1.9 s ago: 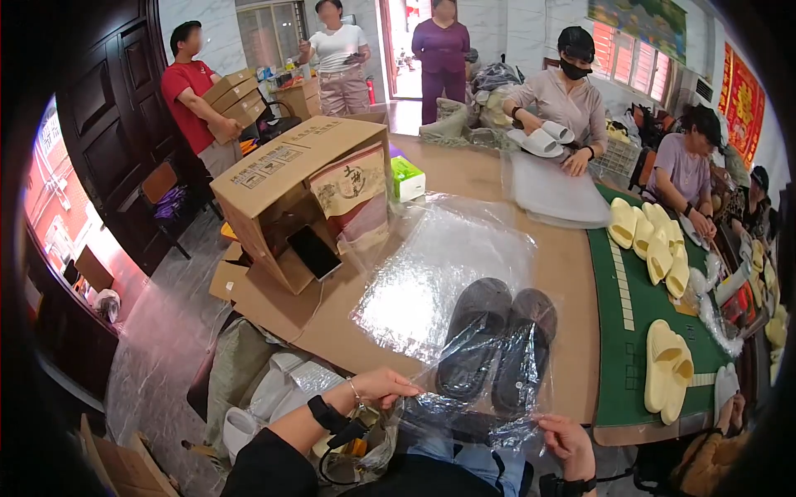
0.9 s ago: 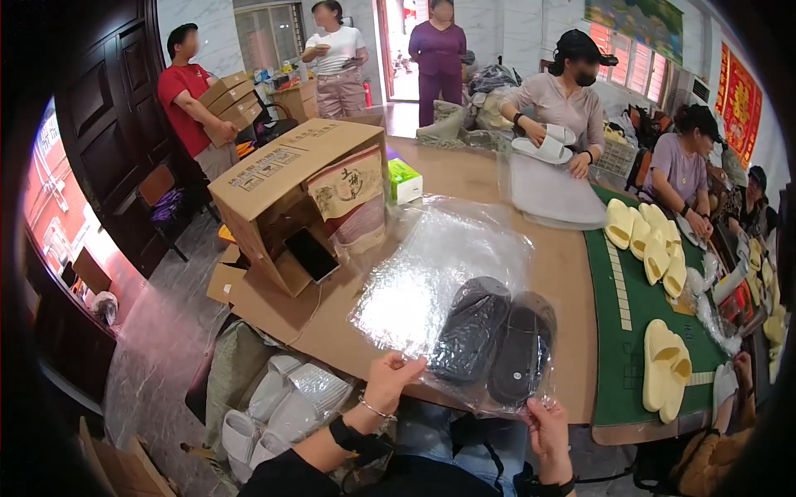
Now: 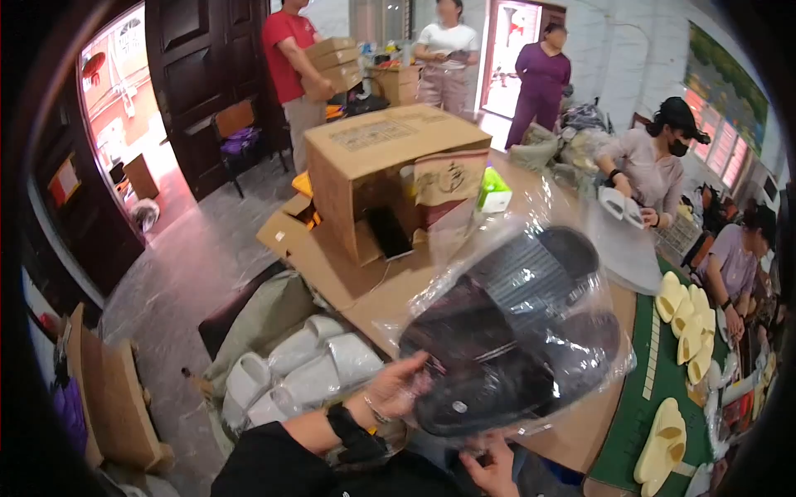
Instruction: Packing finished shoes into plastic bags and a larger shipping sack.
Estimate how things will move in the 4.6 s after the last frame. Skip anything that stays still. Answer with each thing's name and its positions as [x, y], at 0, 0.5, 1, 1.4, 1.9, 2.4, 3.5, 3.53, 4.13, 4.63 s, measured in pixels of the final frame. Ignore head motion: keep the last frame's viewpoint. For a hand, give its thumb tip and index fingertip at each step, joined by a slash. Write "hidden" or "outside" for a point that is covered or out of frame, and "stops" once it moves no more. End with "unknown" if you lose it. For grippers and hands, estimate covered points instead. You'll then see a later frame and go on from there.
black slippers in clear plastic bag: [512, 333] [279, 328] [338, 396] [358, 403] [364, 399] [374, 396] hidden hidden hidden hidden
pair of yellow slippers: [660, 446] [660, 446] [660, 446] [660, 446] [660, 446] [660, 446] [659, 432] [666, 452] [631, 416] [634, 415]
clear plastic bag: hidden hidden hidden hidden hidden hidden [569, 322] [569, 322] [562, 319] [535, 322]
left hand: [418, 357]/[430, 359] [220, 355]/[231, 347] [290, 392]/[295, 386] [321, 421]/[318, 408] [326, 432]/[320, 392] [335, 422]/[353, 404] [475, 358]/[510, 328] [478, 359]/[514, 329] [496, 384]/[520, 353] [500, 389]/[514, 363]
right hand: [465, 450]/[474, 445] [400, 431]/[383, 419] [404, 447]/[396, 436] [394, 448]/[382, 438] [395, 445]/[384, 435] [392, 447]/[384, 437] [660, 454]/[667, 455] [663, 460]/[669, 464] [637, 413]/[641, 421] [640, 408]/[641, 424]

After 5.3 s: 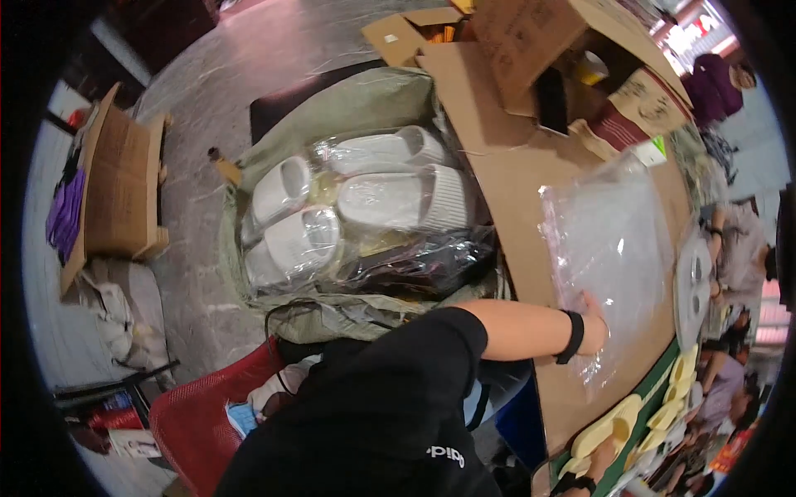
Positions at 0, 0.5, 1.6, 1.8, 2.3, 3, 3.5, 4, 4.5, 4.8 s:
pair of yellow slippers: [606, 435] [607, 436] [603, 435] [607, 419] [607, 425] [601, 427] [592, 421] [564, 413] [554, 408] [547, 414]
clear plastic bag: [612, 273] [618, 270] [663, 363] [638, 362] [631, 344] [643, 381] [645, 321] [645, 373] [667, 391] [669, 400]
left hand: [563, 349]/[570, 324] [570, 368]/[578, 345] [557, 322]/[566, 312] [557, 310]/[575, 293] [559, 290]/[583, 280] [563, 317]/[582, 306] [578, 258]/[581, 268] [600, 310]/[608, 304] [617, 325]/[622, 319] [617, 336]/[621, 329]
right hand: [606, 427]/[616, 420] [602, 432]/[613, 424] [601, 430]/[596, 427] [616, 406]/[605, 413] [618, 405]/[607, 414] [609, 420]/[599, 424] [575, 399]/[569, 405] [549, 399]/[543, 406] [540, 411]/[537, 417] [537, 422]/[533, 428]

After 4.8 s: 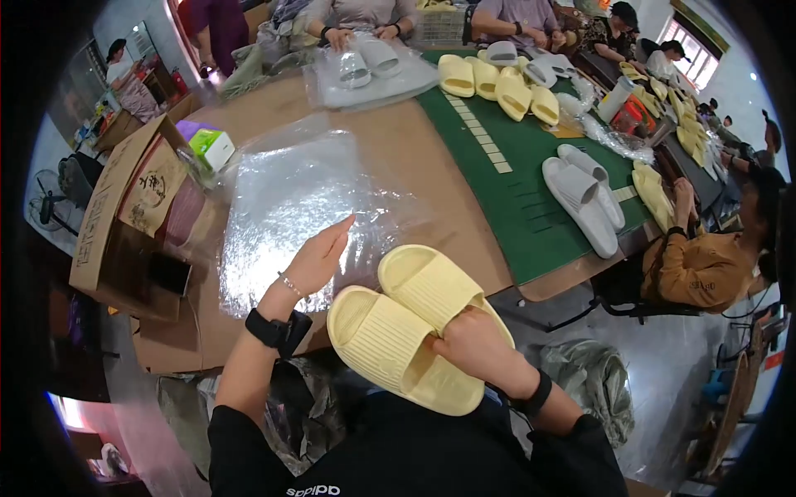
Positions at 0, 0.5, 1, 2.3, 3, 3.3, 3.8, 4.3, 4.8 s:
pair of yellow slippers: [419, 329] [403, 285] [361, 234] [364, 230] [367, 235] [357, 232] [359, 231] [357, 236] [177, 328]
clear plastic bag: [342, 236] [393, 209] [367, 235] [374, 248] [373, 254] [365, 252] [365, 240] [363, 241] [170, 352]
left hand: [345, 237]/[351, 220] [379, 296]/[402, 270] [420, 322]/[444, 286] [343, 330]/[348, 338] [331, 335]/[340, 343] [314, 329]/[326, 335] [307, 303]/[303, 306] [355, 282]/[362, 274] [189, 394]/[191, 369]
right hand: [429, 339]/[446, 334] [403, 297]/[418, 292] [364, 248]/[360, 242] [453, 283]/[463, 288] [480, 282]/[471, 299] [465, 294]/[470, 303] [452, 278]/[459, 273] [421, 288]/[420, 276] [347, 382]/[321, 358]

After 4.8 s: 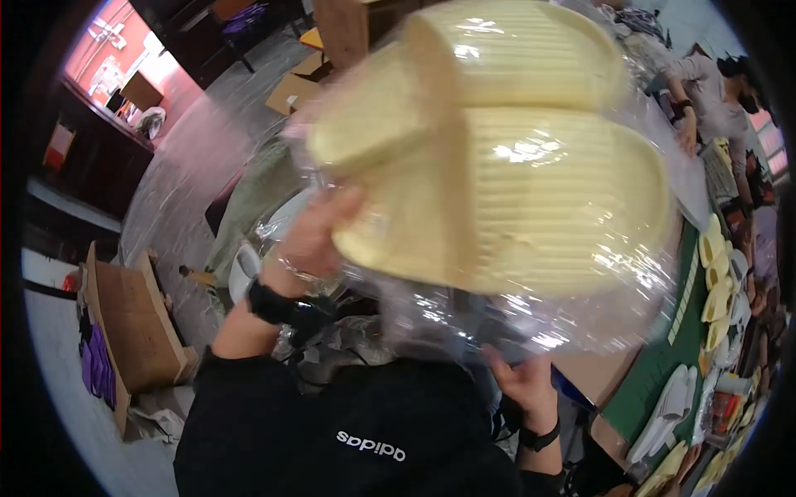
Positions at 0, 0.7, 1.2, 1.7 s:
pair of yellow slippers: [485, 155] [299, 238] [299, 222] [299, 222]
clear plastic bag: [491, 180] [303, 253] [305, 233] [305, 233]
left hand: [356, 191]/[380, 172] [279, 261]/[241, 231] [318, 179]/[319, 146] [460, 136]/[462, 113]
right hand: [486, 349]/[501, 314] [437, 347]/[424, 341] [454, 339]/[440, 314] [615, 405]/[633, 392]

